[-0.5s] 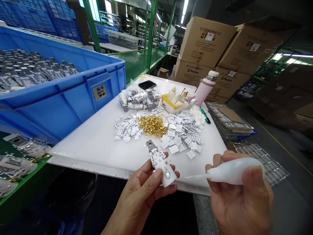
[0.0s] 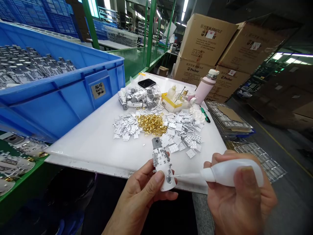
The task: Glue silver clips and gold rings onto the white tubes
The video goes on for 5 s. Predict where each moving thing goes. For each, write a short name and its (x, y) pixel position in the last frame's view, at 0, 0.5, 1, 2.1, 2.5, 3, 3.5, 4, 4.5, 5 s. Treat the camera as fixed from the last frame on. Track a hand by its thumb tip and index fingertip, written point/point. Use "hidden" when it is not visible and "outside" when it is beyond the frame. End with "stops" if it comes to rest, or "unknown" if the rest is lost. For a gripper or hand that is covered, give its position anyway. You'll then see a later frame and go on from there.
white tube with grey tip: (163, 165) (163, 166) (163, 166) (163, 166) (163, 166) (149, 161) (142, 160) (142, 158) (143, 157) (149, 159)
white glue squeeze bottle: (233, 173) (230, 173) (229, 173) (234, 180) (234, 180) (219, 147) (215, 146) stops
gold ring: hidden hidden hidden hidden hidden hidden hidden (160, 136) (161, 138) (175, 156)
left hand: (166, 168)/(171, 153) (166, 168)/(171, 155) (166, 168)/(171, 156) (166, 169)/(174, 159) (166, 168)/(173, 158) (152, 162)/(157, 155) (145, 162)/(151, 153) (144, 160)/(151, 151) (145, 158)/(151, 149) (152, 160)/(158, 151)
right hand: (239, 164)/(220, 163) (235, 164)/(218, 164) (231, 163)/(217, 163) (239, 170)/(221, 170) (239, 169)/(223, 168) (210, 148)/(215, 149) (168, 138)/(167, 140) (162, 138)/(163, 141) (163, 142)/(165, 141) (178, 159)/(177, 153)

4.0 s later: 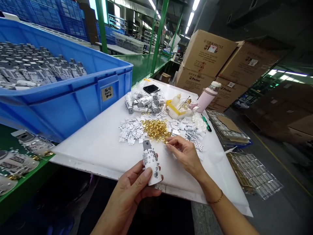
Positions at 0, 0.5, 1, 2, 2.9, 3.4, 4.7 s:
white tube with grey tip: (151, 164) (151, 162) (158, 165) (164, 168) (161, 169) stops
gold ring: (166, 142) (169, 145) (183, 163) (186, 170) (179, 183) (176, 183) (172, 178)
left hand: (154, 166)/(159, 157) (155, 164)/(159, 155) (161, 166)/(166, 157) (168, 171)/(173, 161) (168, 173)/(162, 157) (172, 181)/(166, 162) (171, 181)/(164, 167)
right hand: (168, 144)/(169, 147) (171, 148)/(173, 148) (186, 167)/(185, 161) (189, 168)/(184, 166) (181, 188)/(178, 181) (177, 189)/(175, 184) (174, 184)/(174, 185)

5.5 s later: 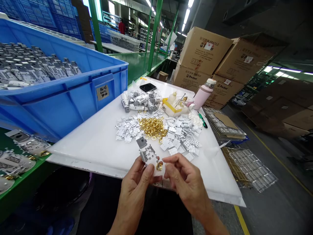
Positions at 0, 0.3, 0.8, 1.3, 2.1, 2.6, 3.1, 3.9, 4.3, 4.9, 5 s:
white tube with grey tip: (150, 157) (148, 156) (143, 158) (147, 163) (149, 157) (148, 157) (146, 159) (146, 155) (153, 153) (154, 160) (155, 161)
white glue squeeze bottle: (212, 151) (212, 151) (212, 151) (212, 151) (212, 151) (212, 151) (212, 151) (212, 151) (212, 151) (218, 164) (218, 163)
gold ring: (159, 166) (154, 168) (146, 173) (147, 177) (150, 170) (149, 171) (147, 174) (147, 169) (153, 166) (151, 175) (151, 175)
thin metal rod tool: (180, 101) (180, 101) (180, 101) (178, 102) (164, 157) (192, 93) (182, 99) stops
left hand: (153, 163)/(153, 153) (150, 160)/(154, 153) (156, 167)/(148, 146) (160, 171)/(157, 156) (161, 164)/(157, 150) (160, 166)/(156, 155) (158, 167)/(155, 153) (157, 163)/(152, 148) (163, 158)/(157, 147) (153, 153)/(161, 151) (153, 154)/(160, 151)
right hand: (168, 163)/(166, 163) (188, 102)/(188, 105) (182, 93)/(184, 94) (180, 91)/(182, 93) (175, 145)/(170, 149) (205, 83)/(198, 92) (186, 83)/(186, 87) (187, 97)/(190, 94) (218, 151)/(225, 145) (222, 160)/(206, 155) (226, 157)/(210, 157)

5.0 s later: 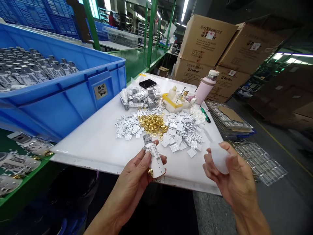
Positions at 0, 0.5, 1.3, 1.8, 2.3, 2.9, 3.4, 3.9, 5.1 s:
white tube with grey tip: (155, 158) (160, 162) (161, 164) (161, 163) (162, 163) (162, 163) (162, 163) (160, 164) (162, 167)
white glue squeeze bottle: (220, 159) (222, 164) (217, 167) (216, 169) (223, 178) (224, 182) (224, 188) (239, 195) (224, 185)
gold ring: (151, 172) (155, 177) (157, 180) (157, 178) (157, 179) (157, 178) (157, 178) (154, 178) hidden
left hand: (152, 150)/(159, 148) (159, 155)/(164, 151) (161, 156)/(165, 155) (161, 156)/(165, 154) (161, 156)/(164, 153) (161, 156)/(164, 154) (160, 157)/(163, 155) (160, 156)/(165, 150) (159, 158)/(166, 149)
right hand: (228, 152)/(211, 152) (225, 158)/(212, 157) (214, 161)/(205, 160) (214, 161)/(205, 160) (220, 170)/(210, 168) (224, 174)/(214, 169) (220, 180)/(211, 175) (238, 188)/(225, 178) (224, 178)/(214, 174)

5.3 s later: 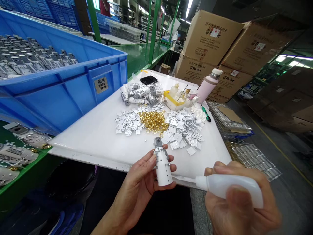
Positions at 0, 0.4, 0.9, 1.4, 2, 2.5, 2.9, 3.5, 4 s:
white tube with grey tip: (162, 164) (162, 164) (161, 162) (162, 162) (157, 156) (160, 156) (162, 158) (160, 158) (158, 158)
white glue squeeze bottle: (231, 189) (227, 189) (230, 194) (228, 192) (221, 140) (219, 141) stops
left hand: (159, 155)/(166, 146) (158, 156)/(166, 146) (157, 155)/(166, 145) (157, 155)/(165, 145) (156, 153)/(157, 141) (159, 153)/(161, 143) (161, 153)/(164, 145) (160, 156)/(161, 145) (157, 155)/(159, 146)
right hand: (234, 183)/(219, 176) (226, 181)/(213, 176) (233, 189)/(217, 180) (230, 184)/(216, 178) (216, 140)/(220, 139) (201, 149)/(196, 148) (190, 149)/(198, 155) (193, 149)/(195, 150) (191, 147)/(194, 149)

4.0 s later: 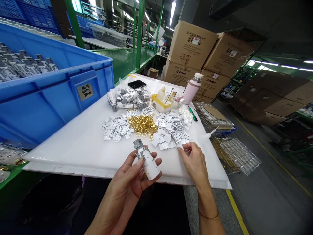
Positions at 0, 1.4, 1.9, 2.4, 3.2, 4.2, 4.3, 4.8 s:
white tube with grey tip: (147, 161) (156, 172) (157, 174) (158, 172) (156, 164) (138, 153) (139, 153) (135, 149)
gold ring: (145, 175) (151, 183) (151, 184) (152, 179) hidden hidden hidden hidden
small silver-white square clip: (180, 146) (158, 175) (158, 177) (159, 171) (157, 171) (139, 160) (140, 161) hidden
left hand: (146, 157)/(148, 149) (158, 158)/(166, 157) (159, 159)/(167, 158) (158, 157)/(167, 153) (161, 169)/(160, 155) (135, 161)/(134, 150) (136, 162)/(134, 150) (132, 156)/(136, 147)
right hand: (180, 147)/(183, 148) (175, 177)/(161, 175) (177, 185)/(161, 180) (176, 172)/(162, 172) (179, 191)/(157, 187) (141, 116)/(142, 112) (141, 115)/(142, 111) (157, 133)/(152, 132)

